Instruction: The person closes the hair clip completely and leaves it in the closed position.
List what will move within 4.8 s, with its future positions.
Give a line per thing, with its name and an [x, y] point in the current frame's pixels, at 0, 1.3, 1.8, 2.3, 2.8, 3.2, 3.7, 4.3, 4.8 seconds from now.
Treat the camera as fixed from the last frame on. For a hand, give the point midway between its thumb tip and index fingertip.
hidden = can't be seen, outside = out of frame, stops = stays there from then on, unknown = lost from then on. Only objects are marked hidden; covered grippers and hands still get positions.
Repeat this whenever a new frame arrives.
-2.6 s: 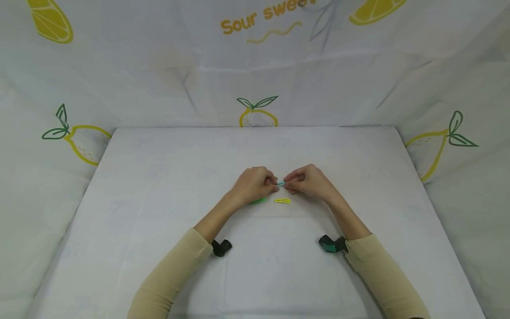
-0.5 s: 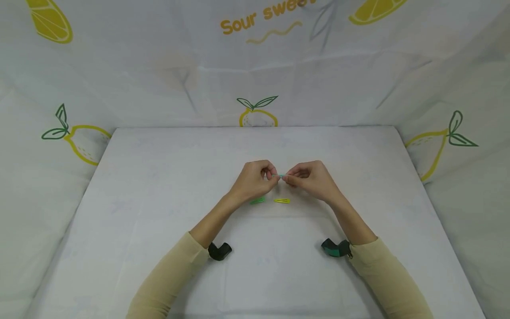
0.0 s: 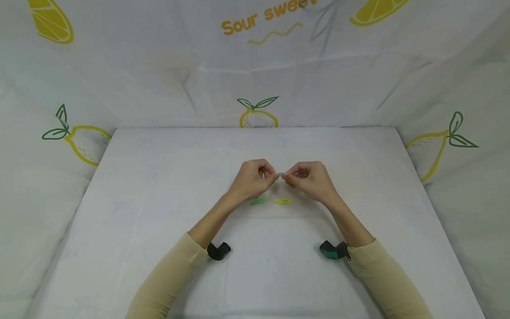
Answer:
light blue hair clip: [280, 175] [282, 175] [283, 177] [283, 178] [283, 180] [283, 182] [283, 183] [282, 187] [281, 191]
left hand: [281, 178] [283, 178] [281, 180] [282, 181] [281, 183] [281, 185] [281, 185] [280, 190] [280, 193]
right hand: [291, 179] [293, 178] [294, 179] [295, 180] [296, 182] [297, 183] [297, 185] [296, 191] [295, 194]

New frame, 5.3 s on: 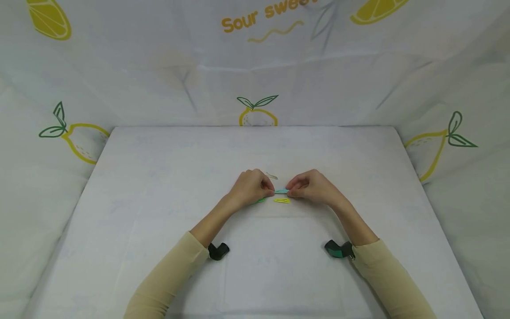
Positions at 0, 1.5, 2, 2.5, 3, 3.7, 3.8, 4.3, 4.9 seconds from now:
left hand: [280, 193] [278, 186] [272, 179] [268, 175] [267, 174] [270, 175] [271, 176] stops
right hand: [294, 194] [293, 187] [290, 181] [287, 179] [286, 178] stops

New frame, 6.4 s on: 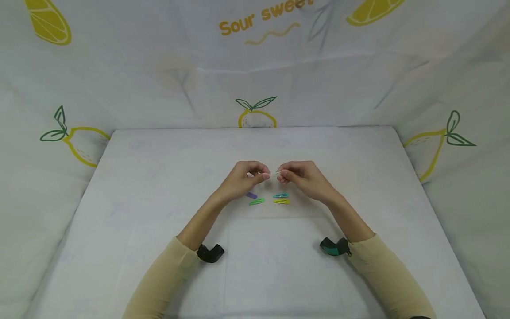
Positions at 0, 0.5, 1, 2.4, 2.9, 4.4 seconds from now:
cream white hair clip: [273, 173] [276, 174] [276, 175] [279, 175] [280, 178] [280, 184]
left hand: [276, 177] [276, 177] [275, 178] [279, 180] [279, 181] [279, 187]
right hand: [286, 175] [287, 176] [288, 175] [293, 177] [293, 179] [293, 185]

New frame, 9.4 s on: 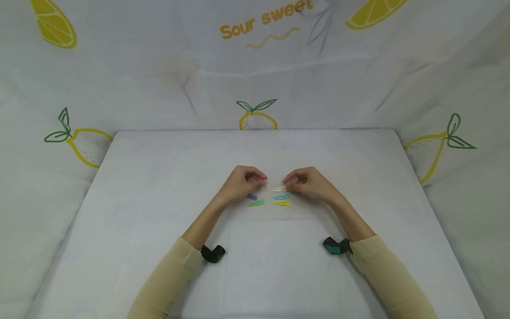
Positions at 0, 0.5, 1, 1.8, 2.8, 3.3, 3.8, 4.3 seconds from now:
left hand: [271, 183] [259, 182] [250, 189] [249, 193] stops
right hand: [292, 187] [287, 182] [276, 183] [262, 190] [257, 197] [257, 198] [257, 196] [258, 193]

